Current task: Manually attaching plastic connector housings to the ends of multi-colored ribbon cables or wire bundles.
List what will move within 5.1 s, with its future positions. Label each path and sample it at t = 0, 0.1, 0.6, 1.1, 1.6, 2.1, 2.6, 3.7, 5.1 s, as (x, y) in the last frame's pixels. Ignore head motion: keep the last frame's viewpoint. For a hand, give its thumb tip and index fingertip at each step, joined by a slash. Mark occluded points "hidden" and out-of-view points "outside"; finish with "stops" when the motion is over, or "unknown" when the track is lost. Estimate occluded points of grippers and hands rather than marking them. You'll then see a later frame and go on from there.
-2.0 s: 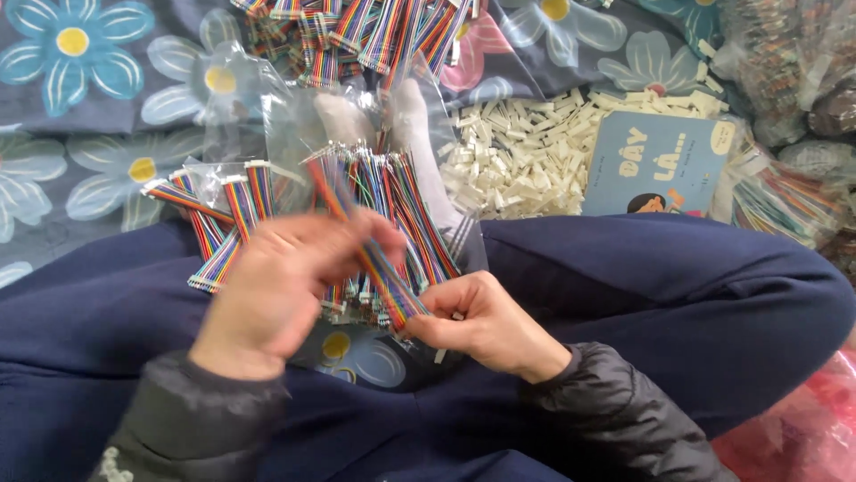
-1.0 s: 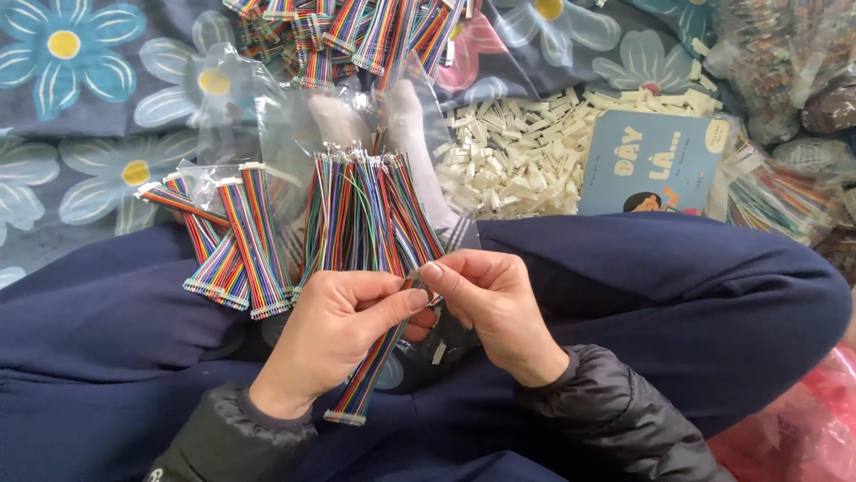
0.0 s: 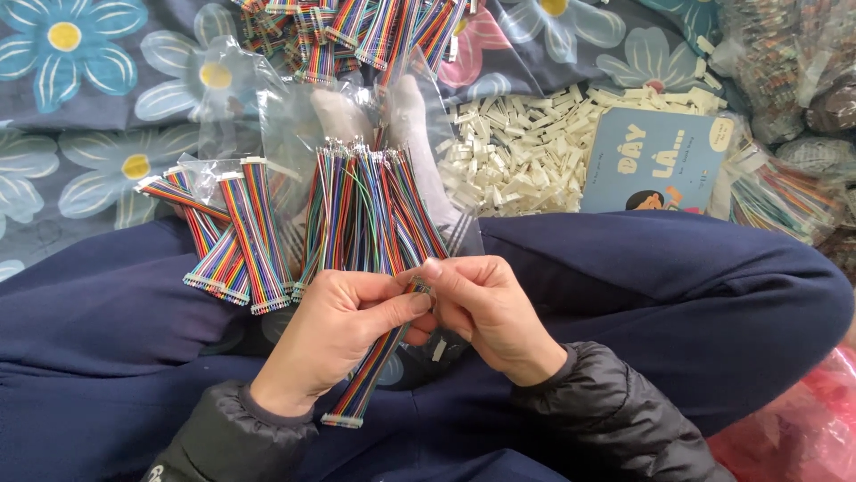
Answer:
rainbow ribbon cable: (376, 353) (374, 352) (354, 342) (352, 353) (338, 362) (335, 361) (332, 361) (331, 357) (331, 340)
white plastic connector housing: hidden hidden (434, 271) (422, 303) (419, 307) (417, 307) (412, 310) (408, 307) (406, 303)
left hand: (421, 304)/(434, 303) (423, 300)/(429, 309) (391, 293)/(407, 298) (398, 320)/(410, 329) (394, 334)/(400, 350) (397, 330)/(398, 350) (394, 333)/(391, 353) (390, 332)/(391, 346) (390, 319)/(394, 348)
right hand: (431, 268)/(403, 285) (431, 268)/(413, 280) (446, 280)/(410, 232) (426, 307)/(405, 297) (430, 308)/(417, 303) (429, 304)/(415, 301) (426, 308)/(412, 306) (413, 312)/(410, 305) (405, 304)/(410, 302)

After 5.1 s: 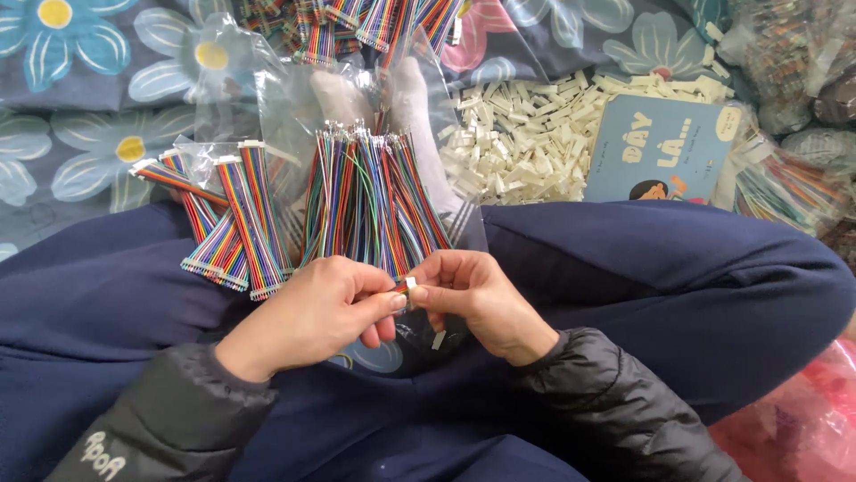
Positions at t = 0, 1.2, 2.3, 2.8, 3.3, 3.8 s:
rainbow ribbon cable: (334, 328) (231, 252) (271, 220) stops
rainbow ribbon cable: hidden hidden hidden (387, 225) (408, 200) (393, 208)
white plastic connector housing: (411, 292) (236, 184) (262, 151) stops
handful of white connector housings: hidden hidden (596, 167) (461, 303) (483, 310) (479, 325)
left hand: (394, 309)/(398, 338) (246, 234)/(220, 185) (401, 276)/(371, 272) (382, 261)/(367, 306) (376, 251)/(393, 277) (402, 255)/(402, 254)
right hand: (409, 294)/(414, 292) (517, 184)/(546, 137) (620, 110)/(605, 110) (418, 263)/(420, 284) (432, 285)/(437, 298) (436, 291)/(423, 306)

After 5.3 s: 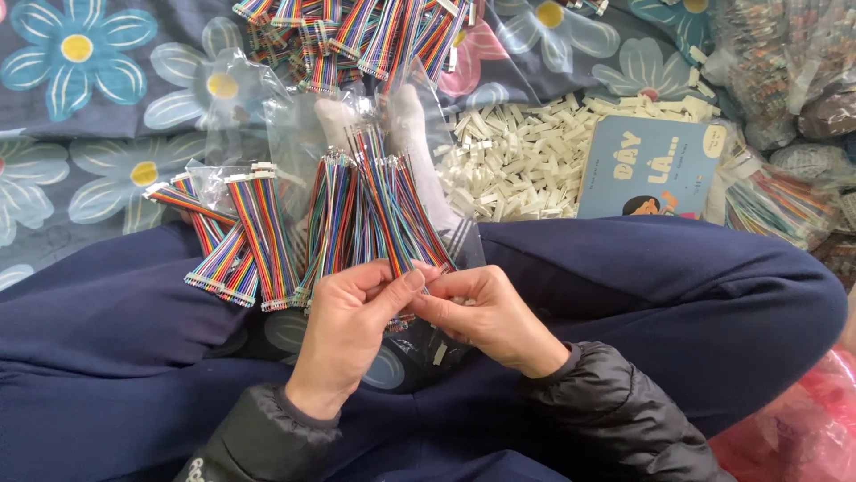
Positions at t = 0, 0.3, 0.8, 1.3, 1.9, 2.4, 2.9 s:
rainbow ribbon cable: (385, 218) (379, 230) (362, 268) (394, 344) (388, 339) (385, 362) (360, 345)
handful of white connector housings: hidden hidden hidden (491, 321) (481, 317) (474, 316) (450, 282)
left hand: (419, 277)/(430, 287) (401, 255)/(418, 254) (334, 207)/(357, 204) (427, 306)/(440, 303) (424, 299)/(429, 308) (424, 299)/(436, 308) (401, 296)/(411, 309)
right hand: (420, 304)/(418, 322) (420, 306)/(421, 323) (411, 345)/(403, 355) (446, 270)/(413, 278) (446, 267)/(438, 281) (436, 264)/(419, 281) (449, 260)/(415, 242)

